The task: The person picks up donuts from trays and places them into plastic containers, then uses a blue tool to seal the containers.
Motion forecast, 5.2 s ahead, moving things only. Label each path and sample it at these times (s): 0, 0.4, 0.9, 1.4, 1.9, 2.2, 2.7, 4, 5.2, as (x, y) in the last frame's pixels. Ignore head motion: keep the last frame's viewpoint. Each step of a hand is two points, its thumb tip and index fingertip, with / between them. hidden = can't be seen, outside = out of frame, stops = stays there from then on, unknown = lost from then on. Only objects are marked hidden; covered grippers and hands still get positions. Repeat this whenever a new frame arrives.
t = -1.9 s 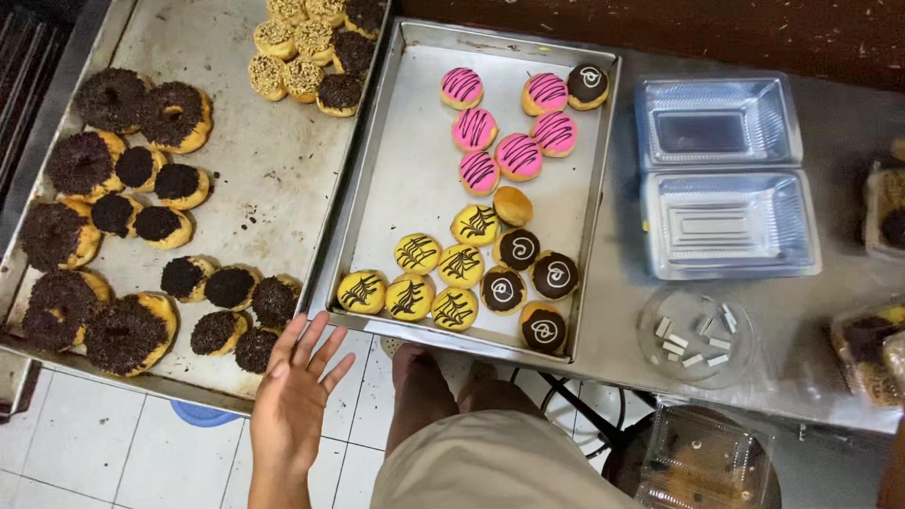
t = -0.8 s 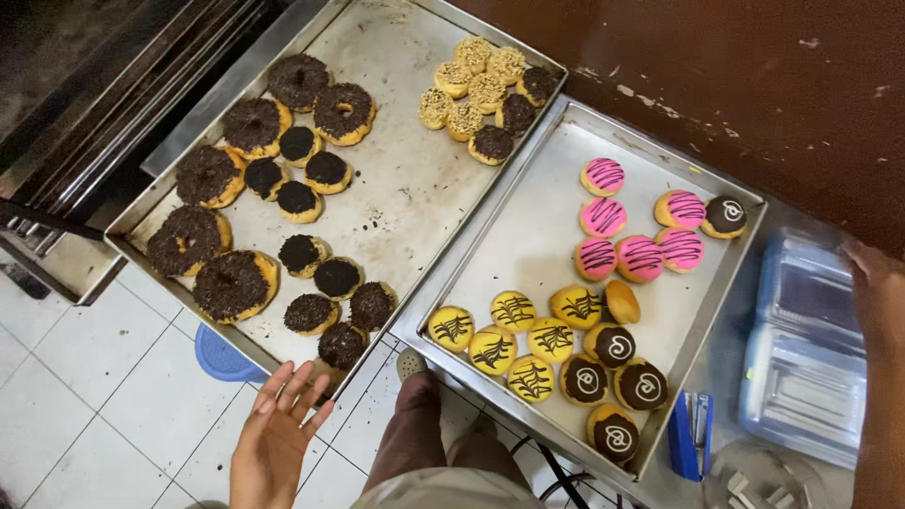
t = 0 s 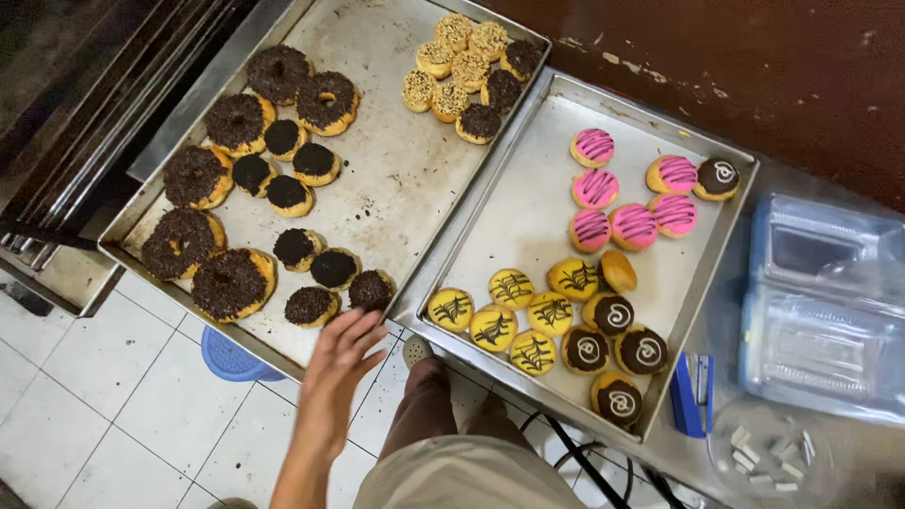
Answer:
clear plastic clamshell container: hidden hidden (303, 223) (251, 223) (307, 181) (310, 189) (284, 207) (353, 203) (379, 262)
small chocolate sprinkle donut: (478, 123) (478, 123) (478, 123) (480, 115) (307, 204) (223, 233) (232, 252) (276, 234) (298, 267)
peanut-topped donut: (450, 102) (450, 102) (450, 102) (450, 102) (450, 102) (450, 102) (447, 93) (307, 271) (343, 315)
pink striped donut: (590, 229) (590, 229) (590, 229) (590, 229) (590, 229) (590, 229) (590, 229) (590, 229) (476, 188)
left hand: (355, 355)/(360, 318) (613, 474)/(604, 302) (268, 315)/(298, 265) (153, 289)/(181, 243) (216, 206)/(260, 176) (211, 216)/(273, 200) (164, 243)/(216, 214) (228, 239)/(263, 219) (260, 264)/(321, 243)

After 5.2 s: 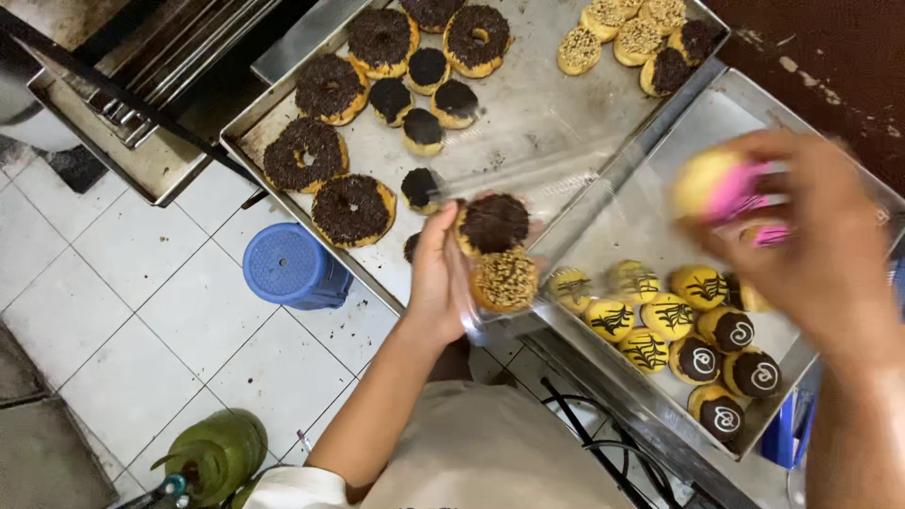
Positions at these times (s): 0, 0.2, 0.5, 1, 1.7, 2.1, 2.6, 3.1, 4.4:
clear plastic clamshell container: (530, 233) (564, 245) (539, 233) (535, 218) (544, 222) (546, 219) (577, 228) (548, 229) (551, 258)
small chocolate sprinkle donut: (493, 223) (525, 239) (487, 225) (481, 220) (507, 227) (512, 235) (541, 253) (494, 236) (508, 275)
peanut-topped donut: (505, 280) (530, 297) (497, 280) (496, 270) (524, 283) (527, 292) (552, 314) (510, 295) (525, 333)
pink striped donut: (718, 188) (599, 237) (559, 209) (544, 202) (572, 205) (579, 211) (600, 229) (557, 209) (564, 247)
yellow donut with chocolate drizzle: (633, 281) (633, 281) (633, 281) (668, 240) (584, 258) (586, 267) (593, 276) (561, 270) (577, 305)
chocolate donut with white swirl: (751, 294) (751, 294) (751, 294) (751, 294) (751, 294) (751, 294) (751, 294) (761, 295) (620, 226)
left hand: (458, 210)/(512, 203) (484, 221)/(503, 220) (449, 211)/(498, 206) (437, 210)/(481, 202) (464, 217)/(509, 207) (473, 225)/(510, 215) (503, 237)/(545, 223) (442, 226)/(507, 215) (480, 273)/(526, 238)
right hand: (690, 239)/(736, 159) (610, 291)/(602, 205) (710, 236)/(758, 166) (660, 279)/(678, 238) (586, 313)/(602, 241) (589, 305)/(635, 215) (571, 291)/(633, 206) (745, 312)/(760, 284) (614, 273)/(628, 198)

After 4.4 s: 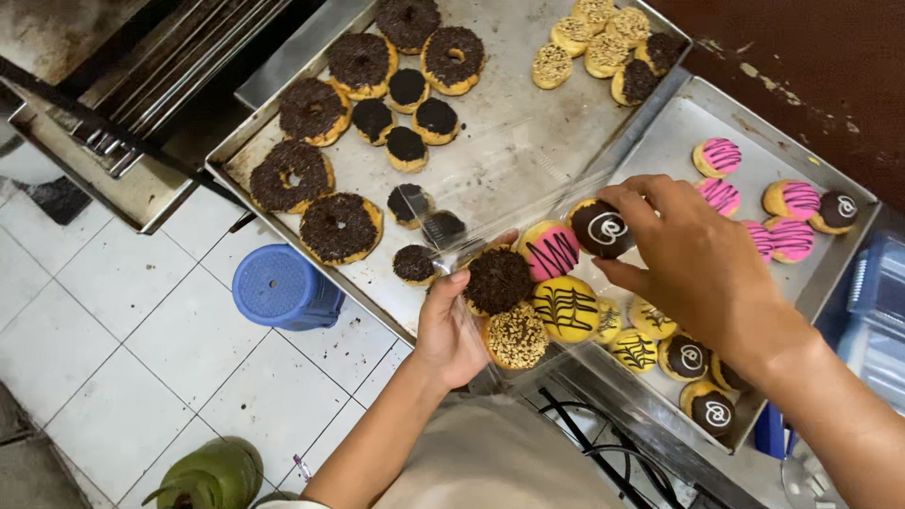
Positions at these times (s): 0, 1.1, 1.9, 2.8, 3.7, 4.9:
clear plastic clamshell container: (537, 262) (260, 231) (428, 207) (707, 375) outside (696, 429)
small chocolate sprinkle donut: (496, 280) (235, 289) (404, 235) (657, 364) outside (662, 378)
peanut-topped donut: (516, 336) (296, 317) (441, 281) (663, 428) outside (634, 410)
pink striped donut: (550, 250) (262, 229) (438, 190) (722, 353) outside (707, 405)
yellow donut with chocolate drizzle: (566, 307) (320, 261) (473, 234) (742, 424) outside (682, 443)
chocolate donut with white swirl: (602, 228) (290, 171) (476, 151) (807, 359) outside (755, 443)
dark cookie crumb donut: (436, 120) (436, 120) (566, 190) (782, 396) outside (713, 464)
left hand: (469, 280)/(513, 244) (156, 319)/(253, 241) (351, 245)/(407, 189) (622, 344)/(681, 354) (819, 492)/(731, 456) (644, 460)/(627, 455)
right hand: (599, 273)/(608, 200) (461, 157)/(462, 107) (579, 239)/(600, 133) outside outside (832, 493)/(812, 460)

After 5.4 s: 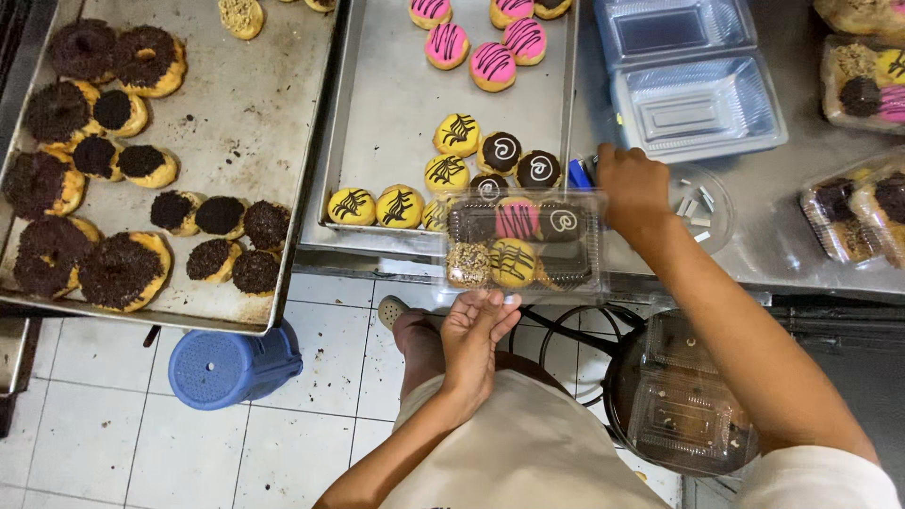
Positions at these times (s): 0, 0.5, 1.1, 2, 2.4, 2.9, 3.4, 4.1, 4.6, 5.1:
clear plastic clamshell container: (519, 243) (521, 243) (518, 244) (524, 243) (523, 251) (519, 252) (507, 261) (531, 255) (540, 247) (532, 232)
blue stapler: (584, 174) (733, 238) (563, 250) (592, 323) (528, 342) (527, 342) (602, 343) (641, 342) (608, 371) (620, 359)
small chocolate sprinkle donut: (471, 221) (473, 221) (473, 222) (474, 223) (473, 231) (470, 228) (464, 230) (519, 193) (526, 183) (505, 175)
peanut-topped donut: (468, 263) (470, 264) (471, 265) (472, 268) (471, 274) (470, 272) (454, 271) (474, 226) (482, 214) (469, 223)
pink striped donut: (518, 219) (517, 217) (517, 219) (520, 219) (518, 225) (517, 223) (507, 234) (552, 236) (560, 226) (556, 208)
yellow donut with chocolate drizzle: (512, 262) (513, 262) (512, 262) (516, 263) (515, 268) (515, 265) (495, 274) (510, 264) (518, 254) (519, 251)
chocolate donut with white swirl: (563, 222) (562, 220) (560, 220) (564, 221) (562, 225) (562, 222) (553, 244) (586, 280) (594, 270) (603, 244)
dark cookie crumb donut: (563, 263) (566, 262) (566, 261) (566, 260) (567, 265) (565, 261) (545, 286) (551, 314) (558, 305) (573, 291)
left hand: (499, 299)/(490, 305) (499, 304)/(486, 303) (503, 307)/(490, 304) (501, 308)/(493, 305) (501, 314)/(492, 310) (504, 312)/(502, 314) (516, 288)/(521, 287) (536, 308)/(523, 287) (550, 296)/(534, 275) (559, 292)/(532, 245)
right hand: (606, 191)/(610, 169) (758, 231)/(724, 197) (527, 257)/(578, 195) (619, 306)/(577, 317) (538, 313)/(524, 319) (541, 318)/(520, 310) (573, 316)/(580, 318) (634, 311)/(610, 321) (598, 348)/(574, 347) (620, 335)/(594, 308)

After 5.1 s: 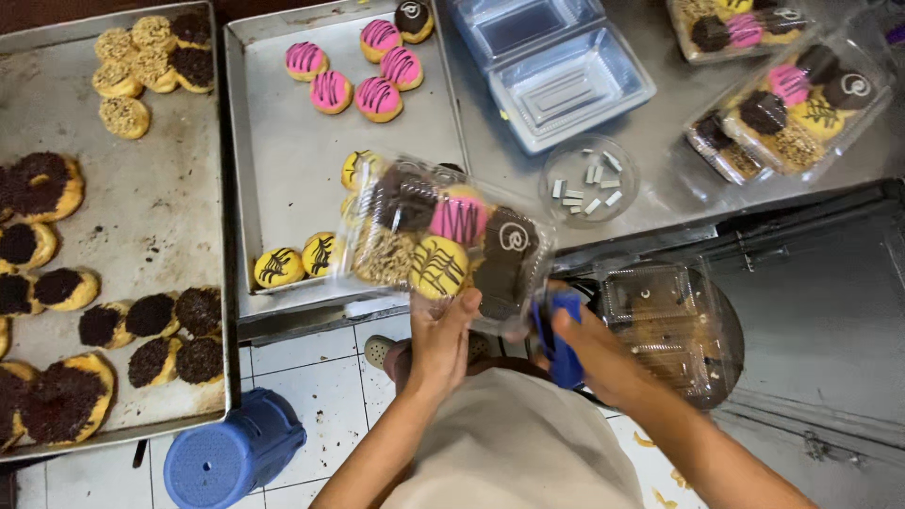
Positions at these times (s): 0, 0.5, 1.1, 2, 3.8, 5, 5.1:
clear plastic clamshell container: (445, 245) (546, 304) (483, 232) (494, 233) (898, 73) outside outside
clear plastic clamshell container: (662, 332) (662, 332) (662, 332) (662, 332) (662, 332) (660, 329) (702, 317)
blue stapler: (561, 336) (680, 252) (577, 346) (547, 358) (700, 440) (660, 171) (660, 171)
small chocolate sprinkle donut: (403, 201) (498, 351) (481, 296) (507, 289) hidden hidden hidden
peanut-topped donut: (383, 254) (554, 381) (533, 278) (553, 269) hidden outside outside
pink striped donut: (460, 216) (513, 291) (456, 250) (486, 251) hidden outside outside
yellow donut with chocolate drizzle: (438, 266) (573, 320) (507, 231) (530, 228) hidden outside outside
chocolate donut with white swirl: (512, 236) (539, 234) (435, 197) (461, 204) hidden outside outside
dark cookie crumb donut: (499, 287) (597, 252) (487, 170) (506, 176) hidden outside outside
left hand: (483, 293)/(452, 256) (400, 293)/(508, 291) (493, 307)/(468, 256) (528, 297)/(482, 247) outside (578, 5)/outside (606, 50)/outside
right hand: (552, 315)/(531, 296) (626, 247)/(631, 229) (584, 318)/(551, 319) (541, 333)/(525, 332) (742, 447)/(698, 419) (723, 333)/(725, 332) (786, 339)/(797, 340)

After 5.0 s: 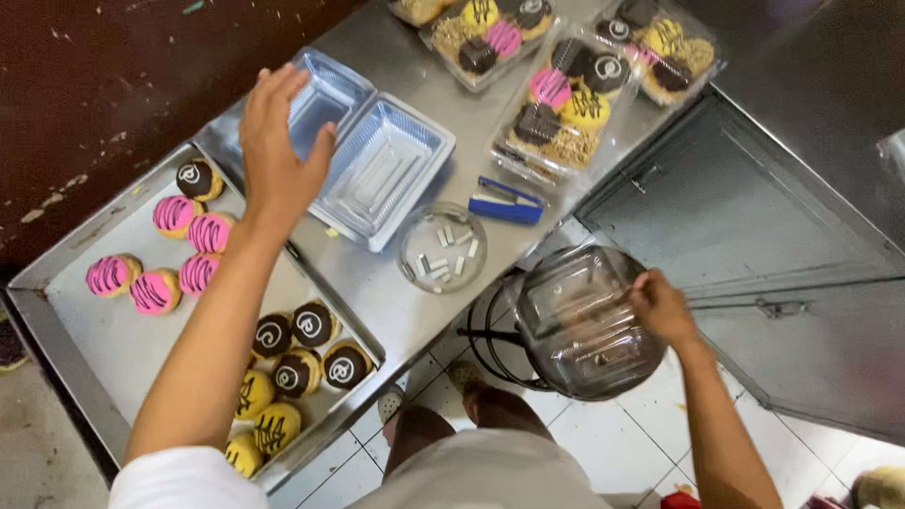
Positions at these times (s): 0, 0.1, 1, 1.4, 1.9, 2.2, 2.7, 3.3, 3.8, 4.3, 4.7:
clear plastic clamshell container: (587, 318) (610, 301) (343, 375) outside outside outside outside outside outside outside outside
pink striped donut: (199, 274) (199, 274) (199, 274) (199, 274) (199, 274) (208, 272) (8, 435) (126, 337) (63, 410) outside outside
left hand: (327, 131)/(306, 82) (366, 177)/(338, 125) (287, 506)/(304, 408) outside outside outside outside outside outside outside outside
right hand: (634, 300)/(635, 299) (679, 293)/(687, 290) (457, 310)/(445, 332) (312, 313)/(306, 277) (250, 319)/(236, 273) (256, 290)/(218, 242) (120, 405)/(59, 358) (202, 309)/(194, 283) outside outside outside

